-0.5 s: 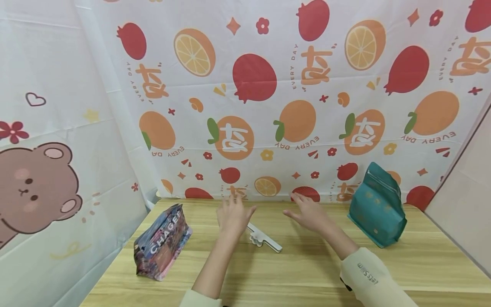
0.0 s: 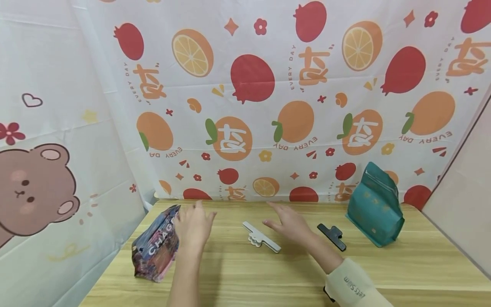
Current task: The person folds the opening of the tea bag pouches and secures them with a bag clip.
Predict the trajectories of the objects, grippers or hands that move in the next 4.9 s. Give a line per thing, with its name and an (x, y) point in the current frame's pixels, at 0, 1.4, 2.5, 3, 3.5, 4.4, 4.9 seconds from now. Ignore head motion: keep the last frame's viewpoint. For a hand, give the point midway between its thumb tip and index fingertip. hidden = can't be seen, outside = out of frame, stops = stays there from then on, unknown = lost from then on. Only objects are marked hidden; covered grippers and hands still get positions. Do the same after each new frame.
colorful CHAGEE tea pouch: (156, 244) (164, 243) hidden (181, 244) (182, 243) (190, 243) (195, 245)
left hand: (194, 208) (133, 239) unknown
right hand: (253, 213) (237, 220) (208, 217) (202, 221) (196, 220) (205, 221) (208, 224)

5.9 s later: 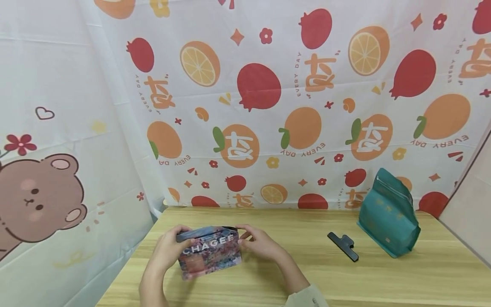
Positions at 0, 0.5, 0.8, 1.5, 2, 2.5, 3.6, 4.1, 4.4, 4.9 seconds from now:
colorful CHAGEE tea pouch: (209, 252) (215, 250) (217, 250) (218, 252) (218, 252) (221, 251) (226, 252) stops
left hand: (179, 238) (185, 235) (188, 235) (189, 235) (190, 232) (194, 232) (218, 232) stops
right hand: (223, 235) (227, 236) (230, 239) (233, 245) (234, 245) (236, 244) (234, 227) (229, 230) (229, 232) (229, 236)

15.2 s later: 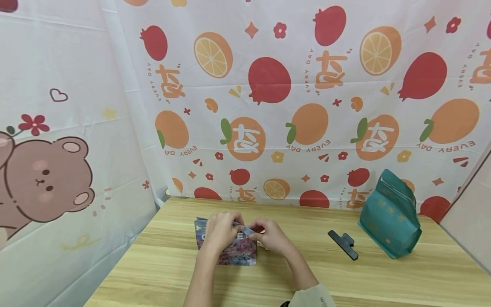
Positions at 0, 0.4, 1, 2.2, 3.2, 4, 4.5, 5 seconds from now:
right hand: (235, 234) (236, 234) (234, 239) (235, 239) (234, 238) (234, 230) (245, 231) (248, 239)

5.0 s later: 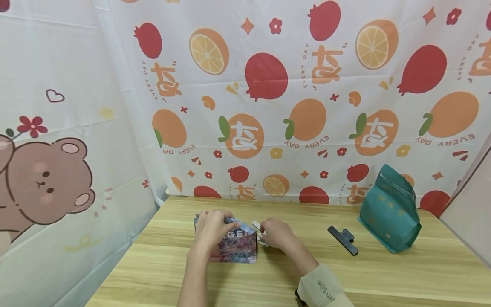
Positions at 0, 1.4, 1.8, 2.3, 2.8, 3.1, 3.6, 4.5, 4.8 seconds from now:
white bag clip: (262, 235) (268, 230) (265, 226) (266, 228) (274, 236) (273, 236) (270, 226) (265, 214) (266, 210)
right hand: (250, 236) (254, 226) (254, 226) (258, 227) (258, 230) (259, 229) (259, 219) (258, 210) (259, 207)

